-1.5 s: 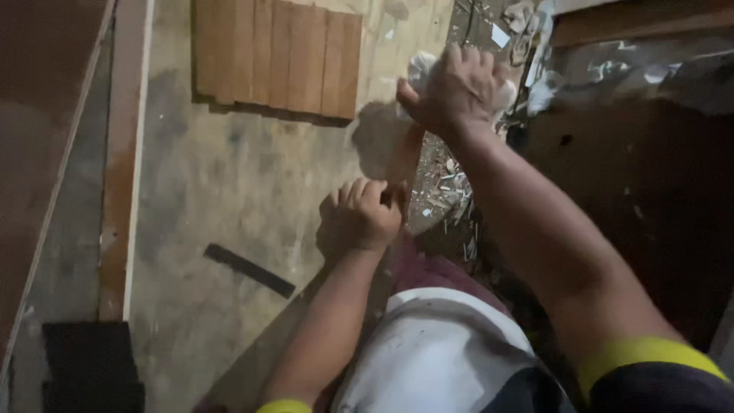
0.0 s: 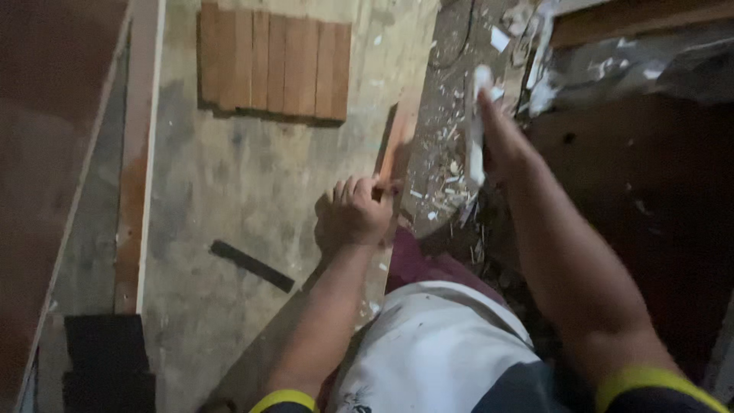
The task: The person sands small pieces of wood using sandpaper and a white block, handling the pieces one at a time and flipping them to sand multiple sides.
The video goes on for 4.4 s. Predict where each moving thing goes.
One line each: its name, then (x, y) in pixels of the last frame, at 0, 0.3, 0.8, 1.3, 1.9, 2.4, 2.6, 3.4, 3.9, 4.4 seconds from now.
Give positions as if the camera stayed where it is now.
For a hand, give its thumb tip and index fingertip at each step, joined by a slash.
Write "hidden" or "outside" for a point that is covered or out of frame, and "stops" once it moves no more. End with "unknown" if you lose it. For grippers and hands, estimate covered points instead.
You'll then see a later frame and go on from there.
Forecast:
white sanding block: (477, 128) (498, 213) (464, 201) (401, 168) (396, 145) (395, 125) (398, 166) (407, 131) (413, 140) (417, 147)
small reddish-brown wood strip: (392, 149) (393, 161) (397, 170) (394, 160) (388, 176) (386, 166) (387, 156) (394, 166) (397, 164) (392, 161)
left hand: (400, 177)/(378, 182) (406, 188)/(382, 190) (394, 197)/(377, 185) (370, 189)/(365, 195) (370, 197)/(369, 209) (388, 184)/(379, 191) (373, 191)/(369, 206) (351, 193)/(347, 201) (358, 196)/(357, 202) (362, 198)/(358, 204)
right hand: (484, 90)/(461, 101) (541, 186)/(459, 180) (455, 194)/(437, 169) (370, 172)/(405, 129) (360, 155)/(401, 113) (366, 119)/(402, 76) (367, 160)/(403, 118) (376, 145)/(411, 99) (379, 146)/(415, 108) (387, 154)/(423, 117)

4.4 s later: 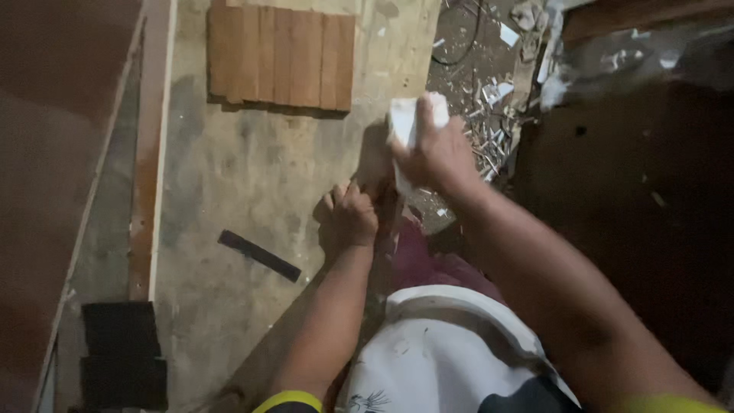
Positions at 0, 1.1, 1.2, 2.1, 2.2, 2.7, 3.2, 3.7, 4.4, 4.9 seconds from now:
white sanding block: (420, 145) (406, 180) (402, 157) (393, 162) (391, 158) (388, 183) (386, 155) (410, 141) (455, 117) (393, 151)
small reddish-brown wood strip: (396, 161) (398, 160) (392, 156) (392, 153) (392, 154) (392, 160) (391, 165) (391, 168) (387, 168) (318, 225)
left hand: (367, 198)/(362, 204) (369, 190)/(365, 191) (362, 194)/(361, 190) (359, 196)/(358, 187) (366, 193)/(364, 184) (370, 189)/(368, 195) (369, 198)/(366, 194) (362, 199)/(359, 205) (383, 197)/(372, 195) (300, 269)/(290, 253)
right hand: (389, 152)/(425, 114) (377, 186)/(402, 138) (377, 165)/(401, 120) (364, 176)/(389, 127) (359, 162)/(390, 116) (356, 184)/(383, 132) (360, 166)/(383, 123) (375, 146)/(412, 106) (431, 119)/(481, 86) (376, 160)/(407, 130)

